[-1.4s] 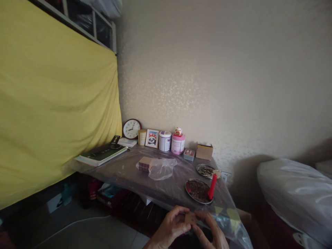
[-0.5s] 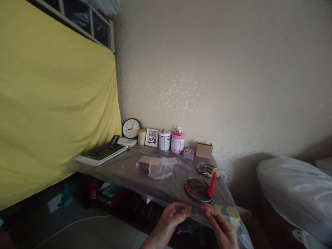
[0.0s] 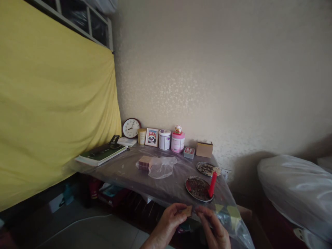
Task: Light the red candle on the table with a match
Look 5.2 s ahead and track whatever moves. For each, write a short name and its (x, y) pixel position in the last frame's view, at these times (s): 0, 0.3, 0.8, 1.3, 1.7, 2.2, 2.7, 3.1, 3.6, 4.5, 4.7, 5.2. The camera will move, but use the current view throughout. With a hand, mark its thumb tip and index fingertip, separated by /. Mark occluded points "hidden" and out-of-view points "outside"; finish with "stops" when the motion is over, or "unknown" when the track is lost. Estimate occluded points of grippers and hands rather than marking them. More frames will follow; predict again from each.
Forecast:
small brown matchbox: (188, 211) (186, 209) (185, 208) (185, 201) (187, 203) (189, 205) (192, 206) (191, 206) (191, 206) (193, 205) (190, 206) (180, 202)
wooden matchstick: (196, 212) (193, 209) (193, 209) (198, 197) (199, 200) (205, 201) (198, 206) (197, 207) (196, 206) (197, 204) (205, 204) (208, 203)
left hand: (186, 216)/(188, 208) (184, 214)/(187, 205) (183, 209)/(186, 205) (182, 200)/(186, 199) (185, 202)/(190, 201) (184, 203)/(188, 202) (188, 206)/(192, 205) (189, 209)/(193, 206) (189, 208)/(192, 205) (189, 207)/(193, 204) (187, 206)/(190, 203) (177, 203)/(180, 199)
right hand: (200, 219)/(198, 210) (198, 217)/(196, 211) (198, 216)/(195, 212) (207, 206)/(203, 202) (206, 211)/(202, 207) (213, 207)/(210, 205) (205, 215)/(201, 210) (204, 215)/(198, 208) (202, 216)/(197, 208) (207, 213)/(202, 211) (213, 209)/(210, 206) (218, 210)/(213, 204)

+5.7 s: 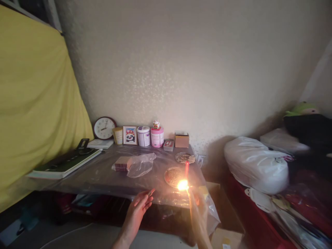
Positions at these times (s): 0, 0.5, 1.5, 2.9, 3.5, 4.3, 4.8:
wooden matchstick: (186, 187) (185, 187) (186, 185) (200, 164) (200, 157) (195, 160) (193, 161)
right hand: (191, 192)/(188, 189) (190, 190)/(189, 190) (192, 190)/(193, 191) (206, 170)/(206, 170) (205, 162)/(204, 162) (200, 163)/(199, 165) (198, 163)/(196, 165)

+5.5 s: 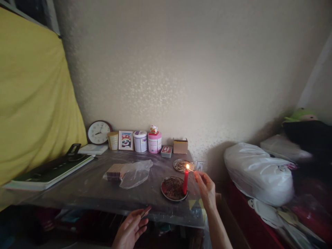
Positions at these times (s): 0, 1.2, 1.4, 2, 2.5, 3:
wooden matchstick: (191, 170) (194, 169) (214, 166) (219, 176) (215, 175) (220, 172)
right hand: (197, 173)/(194, 175) (200, 173)/(198, 176) (218, 171)/(214, 175) (225, 178)/(224, 179) (220, 179)/(221, 180) (228, 179)/(229, 178)

